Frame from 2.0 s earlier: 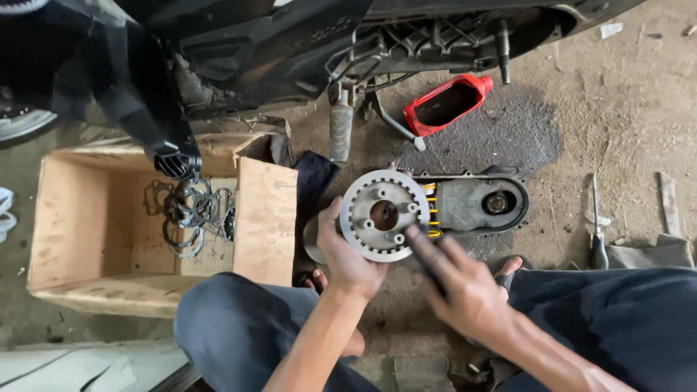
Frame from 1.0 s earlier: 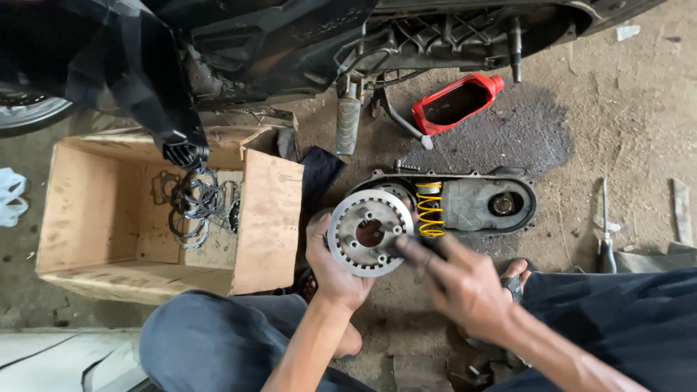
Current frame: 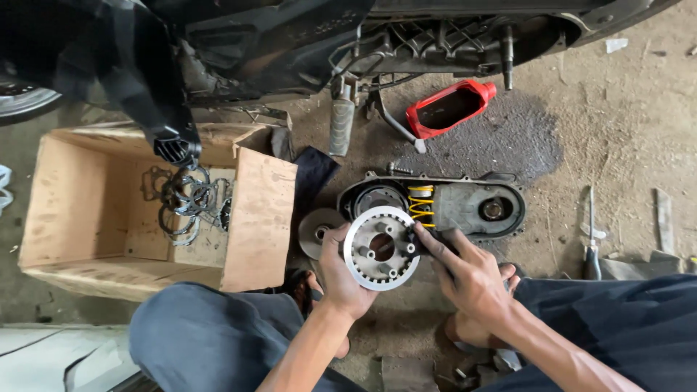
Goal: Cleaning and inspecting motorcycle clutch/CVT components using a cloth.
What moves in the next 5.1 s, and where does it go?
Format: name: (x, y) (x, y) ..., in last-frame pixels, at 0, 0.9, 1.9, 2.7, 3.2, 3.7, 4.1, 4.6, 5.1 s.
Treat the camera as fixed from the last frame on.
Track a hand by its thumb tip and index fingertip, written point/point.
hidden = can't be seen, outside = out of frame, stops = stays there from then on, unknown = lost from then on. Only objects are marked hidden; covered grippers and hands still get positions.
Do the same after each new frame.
silver clutch pressure plate: (382, 248) (417, 288) (385, 253) (372, 238) (363, 233) (376, 238) (389, 247) (395, 249) (400, 248)
dark navy cloth rag: (429, 244) (436, 258) (424, 240) (410, 250) (417, 253) (457, 237) (426, 257) (438, 251) (452, 265)
left hand: (344, 228)/(375, 219) (404, 238)/(430, 255) (349, 226)/(383, 222) (330, 219)/(380, 195) (321, 219)/(372, 182) (337, 211)/(376, 201) (361, 219)/(396, 221) (371, 226)/(405, 223) (368, 221)/(403, 223)
right hand: (437, 257)/(419, 226) (427, 250)/(418, 246) (438, 254)/(420, 231) (423, 266)/(407, 237) (425, 266)/(409, 235) (471, 216)/(459, 206) (441, 249)/(415, 229) (426, 257)/(421, 240) (455, 214)/(444, 215)

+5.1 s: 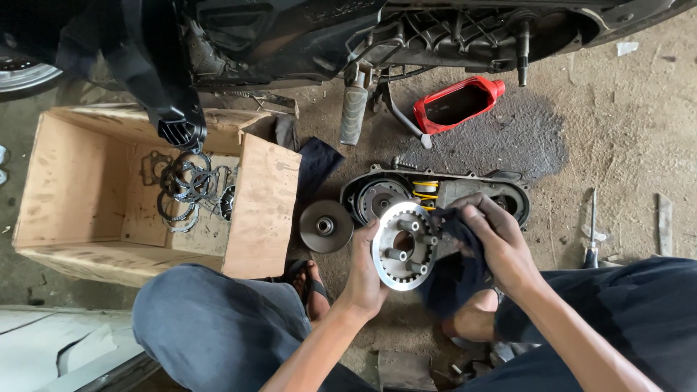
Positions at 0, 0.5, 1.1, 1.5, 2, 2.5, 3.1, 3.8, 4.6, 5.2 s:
silver clutch pressure plate: (404, 245) (406, 246) (404, 244) (394, 238) (405, 249) (411, 244) (402, 243) (401, 236) (414, 254) (421, 251)
dark navy cloth rag: (455, 264) (455, 266) (439, 245) (451, 261) (434, 253) (446, 268) (433, 246) (463, 254) (430, 249) (455, 262)
left hand: (373, 217)/(407, 220) (372, 216)/(409, 222) (370, 209)/(407, 216) (356, 201)/(399, 205) (379, 210)/(415, 225) (387, 200)/(420, 210) (375, 201)/(412, 210) (369, 200)/(410, 192) (402, 207)/(426, 217) (398, 204)/(435, 224)
right hand: (461, 213)/(449, 213) (454, 224)/(443, 222) (435, 242)/(423, 225) (450, 237)/(423, 226) (425, 263)/(425, 244) (446, 233)/(444, 226) (429, 248)/(423, 231) (471, 216)/(457, 198) (437, 244)/(426, 233) (448, 225)/(443, 219)

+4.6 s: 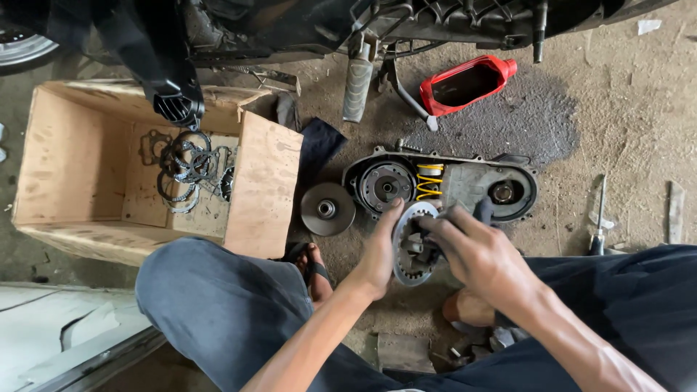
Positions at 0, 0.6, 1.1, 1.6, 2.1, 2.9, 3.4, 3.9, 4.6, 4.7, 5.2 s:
silver clutch pressure plate: (415, 244) (422, 241) (418, 245) (421, 243) (414, 244) (422, 250) (416, 246) (421, 226) (424, 227) (421, 224) (398, 227)
dark navy cloth rag: (431, 240) (457, 254) (450, 239) (456, 256) (439, 232) (437, 231) (425, 231) (439, 242) (451, 271) (460, 271) (434, 231)
left hand: (403, 196)/(428, 206) (400, 193)/(437, 214) (391, 189)/(403, 195) (405, 193)/(421, 196) (402, 191)/(405, 191) (414, 190)/(421, 193) (411, 197)/(422, 197) (421, 225)/(435, 203) (442, 229)/(446, 203) (438, 223)/(443, 194) (378, 177)/(411, 193)
right hand: (439, 235)/(428, 223) (451, 216)/(445, 209) (442, 222)/(429, 210) (445, 218)/(442, 216) (436, 230)/(426, 213) (438, 243)/(431, 218) (433, 236)/(434, 220) (436, 237)/(428, 234) (448, 236)/(438, 232) (453, 216)/(438, 213) (427, 239)/(440, 210)

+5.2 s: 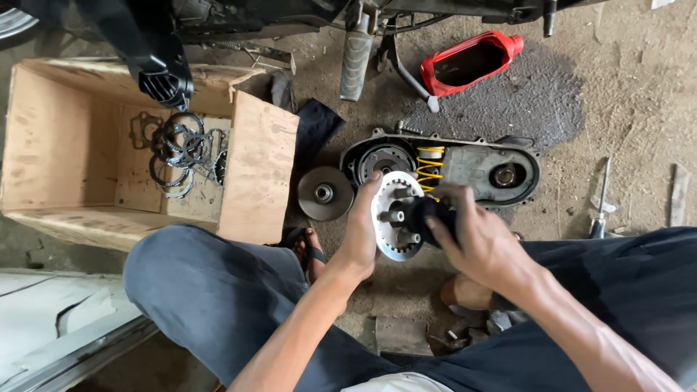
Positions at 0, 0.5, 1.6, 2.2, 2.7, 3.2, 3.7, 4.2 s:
silver clutch pressure plate: (397, 216) (404, 221) (418, 210) (403, 218) (393, 211) (397, 211) (397, 212) (401, 206)
dark navy cloth rag: (435, 220) (424, 225) (452, 268) (425, 226) (436, 237) (406, 237) (411, 231) (412, 233)
left hand: (377, 164)/(411, 181) (393, 187)/(398, 182) (416, 204)/(431, 178) (391, 172)/(411, 187) (362, 161)/(402, 180) (382, 174)/(394, 173) (378, 175)/(378, 173) (384, 187)/(395, 166)
right hand: (426, 228)/(441, 198) (431, 228)/(428, 203) (433, 221)/(429, 230) (433, 222)/(434, 225) (441, 231)/(437, 215) (407, 239)/(415, 232) (419, 235)/(419, 231) (413, 239)/(420, 229)

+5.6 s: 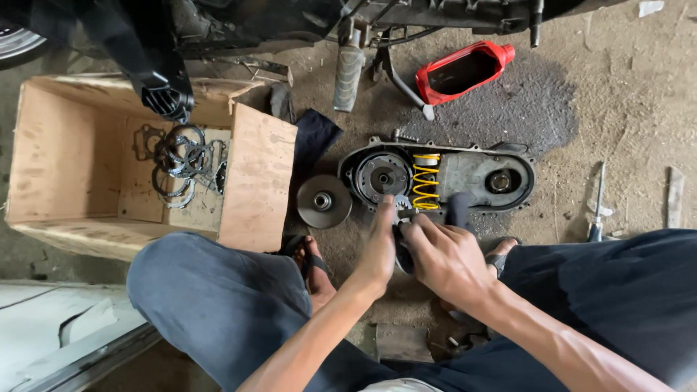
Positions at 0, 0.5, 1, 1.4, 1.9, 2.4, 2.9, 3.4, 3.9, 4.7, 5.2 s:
silver clutch pressure plate: (402, 226) (407, 225) (406, 232) (384, 216) (378, 212) (384, 215) (388, 218) stops
dark navy cloth rag: (455, 212) (474, 225) (474, 225) (436, 246) (421, 274) (455, 246) (462, 232) (441, 237) (453, 235) (443, 239) (422, 248)
left hand: (386, 195)/(390, 200) (381, 188)/(410, 192) (369, 190)/(412, 186) (348, 180)/(391, 172) (332, 185)/(393, 155) (336, 190)/(394, 159) (354, 204)/(398, 166) (354, 198)/(403, 169) (350, 202)/(397, 168) (348, 205)/(397, 178) (345, 207)/(391, 164)
right hand: (414, 238)/(407, 232) (470, 211)/(477, 194) (477, 206)/(492, 200) (428, 246)/(435, 236) (422, 270)/(424, 260) (462, 237)/(466, 223) (413, 268)/(403, 250) (418, 283)/(413, 278) (413, 264)/(407, 247) (405, 269)/(400, 254) (407, 269)/(399, 250)

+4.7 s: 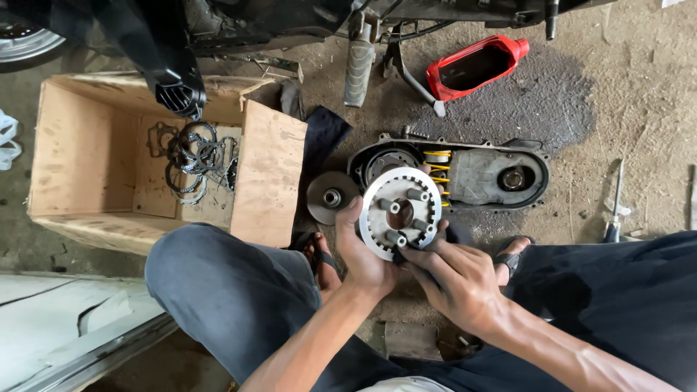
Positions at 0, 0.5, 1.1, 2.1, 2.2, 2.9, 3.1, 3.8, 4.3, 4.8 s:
dark navy cloth rag: (453, 236) (432, 245) (431, 248) (429, 246) (427, 248) (446, 248) (438, 248) (445, 238) stops
left hand: (357, 201)/(407, 174) (354, 203)/(401, 160) (352, 203)/(401, 161) (355, 207)/(403, 162) (356, 206)/(405, 163) (347, 199)/(386, 142) (344, 197)/(398, 149) (359, 202)/(401, 161) (355, 202)/(397, 161) (352, 202)/(395, 161)
right hand: (414, 266)/(409, 251) (416, 267)/(409, 247) (416, 260)/(411, 256) (424, 259)/(410, 258) (422, 260)/(412, 258) (458, 254)/(464, 239) (437, 265)/(434, 253) (423, 261)/(421, 255) stops

